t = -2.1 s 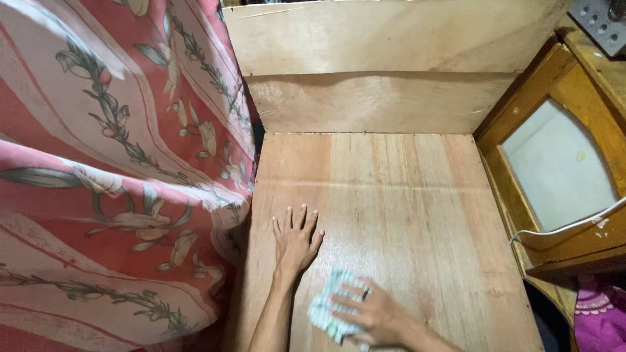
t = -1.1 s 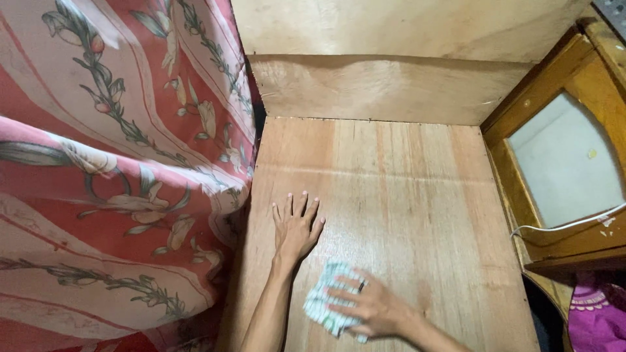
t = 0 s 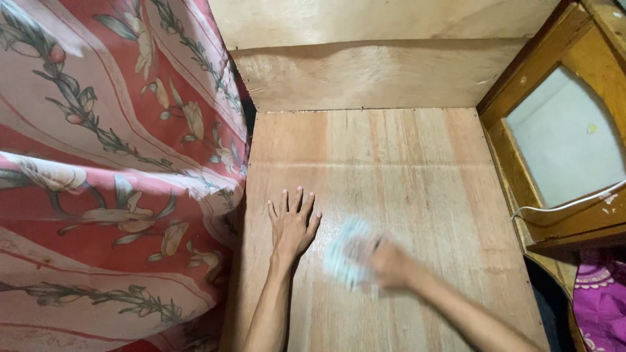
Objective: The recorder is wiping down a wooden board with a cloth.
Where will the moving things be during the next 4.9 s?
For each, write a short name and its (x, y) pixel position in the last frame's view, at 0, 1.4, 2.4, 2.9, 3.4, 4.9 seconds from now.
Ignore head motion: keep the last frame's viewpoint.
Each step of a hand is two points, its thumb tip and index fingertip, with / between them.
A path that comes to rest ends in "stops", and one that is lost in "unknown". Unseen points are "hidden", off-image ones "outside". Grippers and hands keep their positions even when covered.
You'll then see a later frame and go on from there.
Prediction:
white and teal checked cloth: (350, 254) (337, 302) (334, 304) (335, 304) (333, 296) (337, 292)
right hand: (352, 282)/(339, 248) (350, 314)/(334, 284) (342, 323)/(324, 291) (346, 334)/(326, 308) (341, 303)/(328, 270) (352, 327)/(326, 303)

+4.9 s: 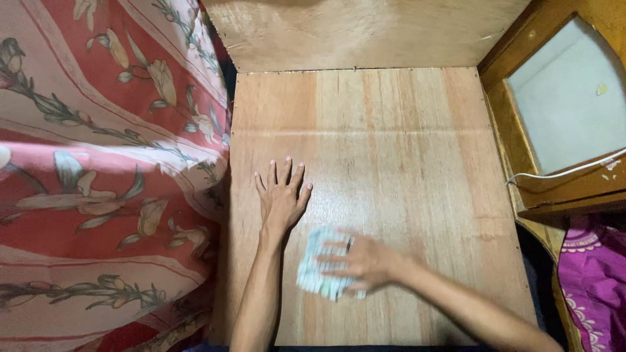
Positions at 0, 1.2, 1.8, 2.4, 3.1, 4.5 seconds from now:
white and teal checked cloth: (327, 263) (364, 160) (377, 157) (344, 197) (339, 217) (356, 204)
left hand: (310, 186)/(301, 165) (310, 187)/(301, 166) (311, 187)/(302, 165) (310, 185)/(301, 164) (310, 188)/(302, 166) (376, 241)/(384, 211)
right hand: (342, 296)/(316, 274) (356, 182)/(353, 161) (363, 185)/(363, 160) (334, 202)/(331, 198) (342, 245)/(325, 219) (413, 176)/(425, 154)

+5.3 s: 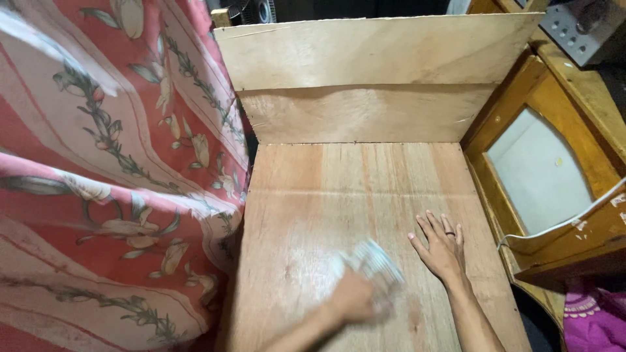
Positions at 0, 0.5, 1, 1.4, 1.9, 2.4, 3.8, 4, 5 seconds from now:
white and teal checked cloth: (370, 274) (343, 249) (341, 252) (329, 241) (324, 232) (337, 239) (401, 318) (328, 232) (375, 287)
left hand: (392, 314)/(401, 285) (370, 279)/(361, 250) (370, 284)/(368, 254) (355, 266)/(363, 247) (340, 245)/(343, 229) (352, 265)/(361, 247) (388, 313)/(399, 290) (348, 256)/(350, 234) (351, 265)/(356, 243)

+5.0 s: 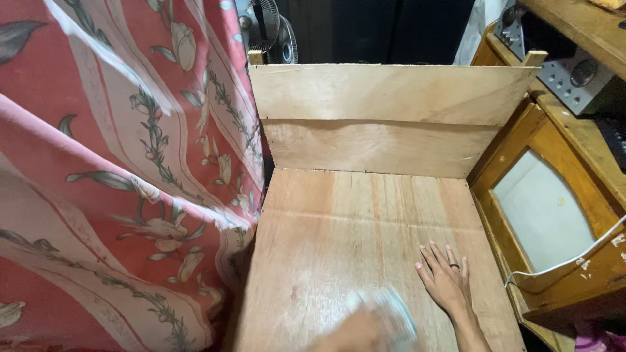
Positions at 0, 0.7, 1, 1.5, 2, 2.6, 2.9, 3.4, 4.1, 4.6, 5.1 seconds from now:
white and teal checked cloth: (383, 315) (331, 260) (398, 338) (398, 347) (398, 338) (401, 349) (338, 265) (333, 267) (378, 314) (356, 285) (343, 271)
left hand: (360, 290)/(366, 269) (355, 284)/(356, 262) outside outside/(406, 350) outside/(416, 346) outside (356, 285)/(355, 260) (353, 293)/(357, 269) outside/(395, 322) (369, 312)/(375, 289) (355, 291)/(361, 272)

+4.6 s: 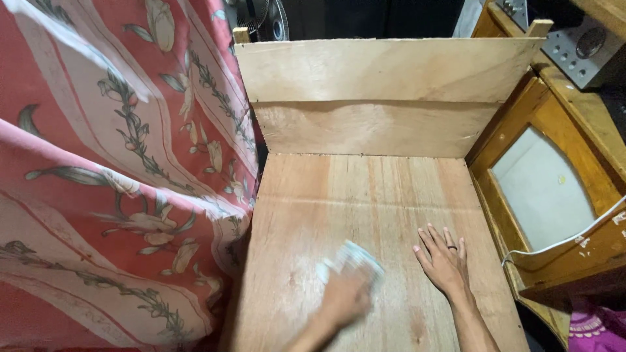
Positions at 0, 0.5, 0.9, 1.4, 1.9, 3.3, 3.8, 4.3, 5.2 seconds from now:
white and teal checked cloth: (352, 268) (338, 254) (310, 238) (328, 241) (327, 241) outside (405, 342) (403, 348) (345, 261)
left hand: (366, 294)/(371, 271) (351, 273)/(357, 255) (336, 251)/(335, 231) (349, 258)/(350, 238) (345, 256)/(343, 234) outside outside outside/(412, 335) (363, 284)/(359, 257)

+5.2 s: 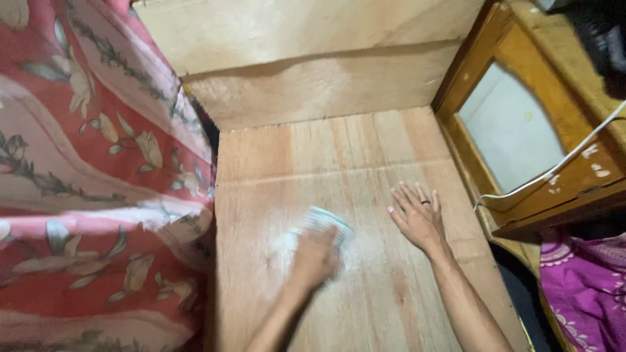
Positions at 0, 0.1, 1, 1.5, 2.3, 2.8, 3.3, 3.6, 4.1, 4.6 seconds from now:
white and teal checked cloth: (321, 235) (372, 287) (308, 211) (304, 212) (353, 242) (367, 268) (374, 281) (305, 214) (294, 217) (268, 201)
left hand: (341, 254)/(335, 228) (377, 319)/(388, 285) (329, 218)/(321, 203) (325, 225)/(316, 205) (371, 265)/(371, 237) (385, 290)/(383, 259) (388, 303)/(395, 274) (325, 229)/(316, 209) (319, 227)/(315, 213) (293, 207)/(283, 188)

